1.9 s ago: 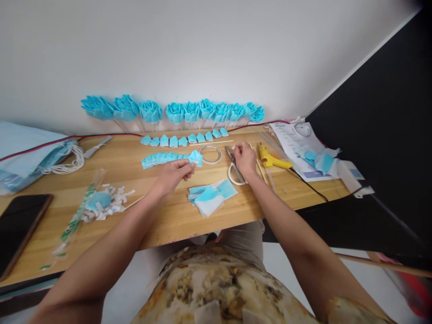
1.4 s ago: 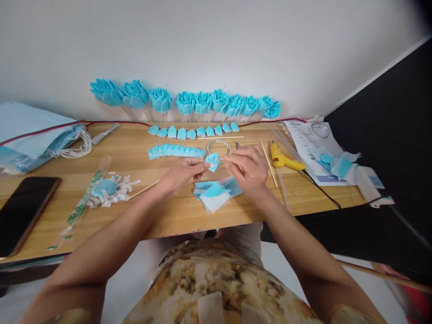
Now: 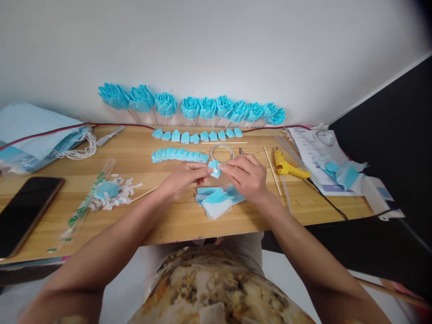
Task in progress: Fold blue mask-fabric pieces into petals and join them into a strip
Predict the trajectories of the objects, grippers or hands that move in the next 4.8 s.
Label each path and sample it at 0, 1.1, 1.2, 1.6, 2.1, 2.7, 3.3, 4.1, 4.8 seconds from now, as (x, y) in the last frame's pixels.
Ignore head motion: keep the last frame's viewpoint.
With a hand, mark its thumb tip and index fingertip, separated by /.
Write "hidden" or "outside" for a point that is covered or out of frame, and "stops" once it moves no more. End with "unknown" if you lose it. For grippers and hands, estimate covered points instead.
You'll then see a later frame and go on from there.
folded blue fabric petal: (214, 168) (213, 159) (211, 158) (211, 156) (212, 162) stops
left hand: (216, 171)/(207, 181) (211, 162)/(201, 176) (211, 162)/(201, 175) (211, 162)/(206, 166) (214, 165)/(206, 169) (211, 163)/(204, 165) (210, 163)/(207, 165) (210, 163)/(206, 165) (209, 165)/(206, 169)
right hand: (225, 168)/(216, 169) (217, 162)/(212, 146) (216, 162)/(210, 146) (213, 159)/(210, 141) (215, 158)/(212, 142) (216, 159)/(211, 146) (210, 168)/(206, 149) stops

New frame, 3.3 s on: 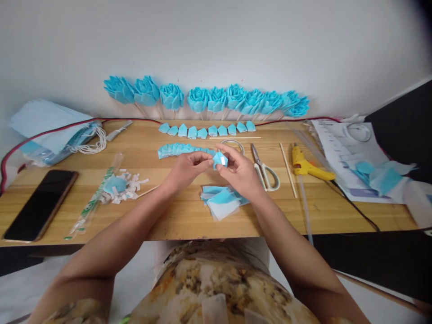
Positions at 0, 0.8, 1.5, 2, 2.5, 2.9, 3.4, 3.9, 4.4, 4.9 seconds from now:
right hand: (217, 166)/(213, 146) (216, 166)/(212, 147) (216, 164)/(211, 148) (219, 162)/(213, 147) (219, 162)/(214, 146) (219, 162)/(214, 147) (221, 161)/(215, 146) (227, 153)/(217, 142) (223, 158)/(220, 142) (220, 161)/(216, 144)

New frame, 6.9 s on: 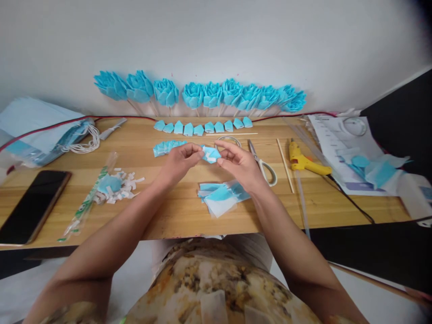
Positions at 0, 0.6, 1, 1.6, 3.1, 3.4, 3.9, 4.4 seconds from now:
left hand: (205, 152)/(202, 155) (208, 159)/(211, 159) (208, 158)/(209, 160) (207, 161)/(209, 162) (214, 161)/(208, 162) (211, 158)/(209, 159) (207, 153)/(203, 159) (209, 159)/(210, 158)
right hand: (217, 159)/(213, 143) (218, 158)/(217, 136) (216, 160)/(215, 139) (216, 160)/(213, 139) (213, 162)/(210, 144) (217, 160)/(211, 141) (221, 156)/(220, 135) (216, 160)/(215, 137)

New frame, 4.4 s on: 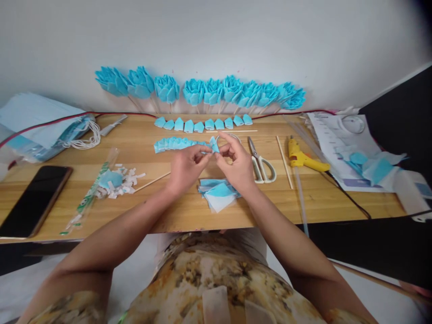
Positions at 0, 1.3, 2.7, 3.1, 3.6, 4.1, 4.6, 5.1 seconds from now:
folded blue fabric petal: (215, 146) (215, 149) (209, 148) (202, 157) (205, 164) (206, 157) (201, 148) (205, 148)
left hand: (209, 154)/(211, 153) (208, 156)/(209, 159) (119, 166)/(118, 157) (191, 155)/(194, 154) (200, 161)/(195, 166) (200, 155)/(198, 160) (189, 143)/(189, 148) (196, 153)/(200, 154)
right hand: (217, 156)/(216, 132) (217, 157)/(211, 136) (214, 155)/(213, 144) (208, 166)/(202, 153) (210, 160)/(204, 158) (207, 155)/(207, 160) (206, 149)/(207, 153) (206, 151)/(206, 154)

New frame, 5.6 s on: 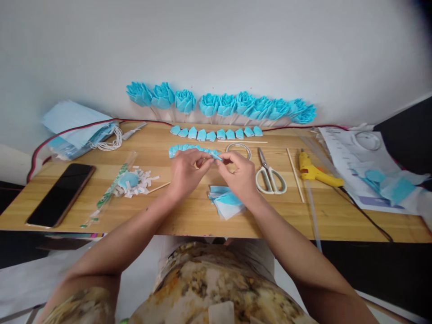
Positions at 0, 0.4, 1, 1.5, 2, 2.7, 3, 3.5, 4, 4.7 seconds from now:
folded blue fabric petal: (216, 156) (215, 156) (214, 157) (215, 157) (215, 161) (221, 154) (219, 156) (215, 158) (212, 164) (243, 146)
left hand: (211, 159)/(212, 163) (210, 159)/(212, 163) (210, 160)/(211, 163) (209, 159)/(211, 164) (208, 160)/(211, 163) (148, 146)/(152, 148) (132, 172)/(131, 175) (148, 167)/(152, 157) (206, 161)/(203, 165) (207, 160)/(214, 159)
right hand: (218, 160)/(216, 163) (217, 160)/(214, 163) (217, 161)/(212, 160) (217, 161)/(212, 161) (216, 162)/(213, 161) (224, 154)/(226, 154) (222, 155)/(225, 155) (218, 159)/(219, 158) (219, 161)/(214, 157) (247, 145)/(246, 141)

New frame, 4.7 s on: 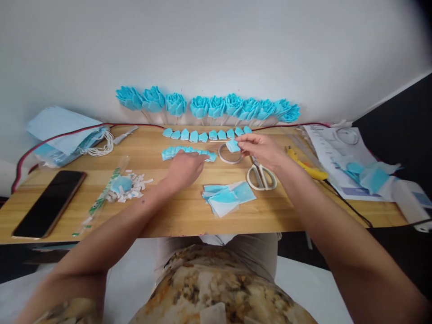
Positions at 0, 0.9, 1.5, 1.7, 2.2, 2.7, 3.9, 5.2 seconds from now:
folded blue fabric petal: (233, 146) (224, 157) (216, 159) stops
left hand: (200, 161)/(207, 160) (200, 167)/(203, 167) (199, 168)/(203, 166) (200, 166)/(203, 167) (203, 169)/(206, 170) (203, 169)/(207, 169) (202, 164)/(203, 169) (176, 160)/(175, 162)
right hand: (237, 145)/(236, 141) (227, 155)/(228, 150) (220, 157)/(219, 154) (220, 157)/(218, 156) (222, 152)/(219, 154) (222, 154)/(211, 159) (219, 132)/(214, 132) (251, 181)/(238, 180)

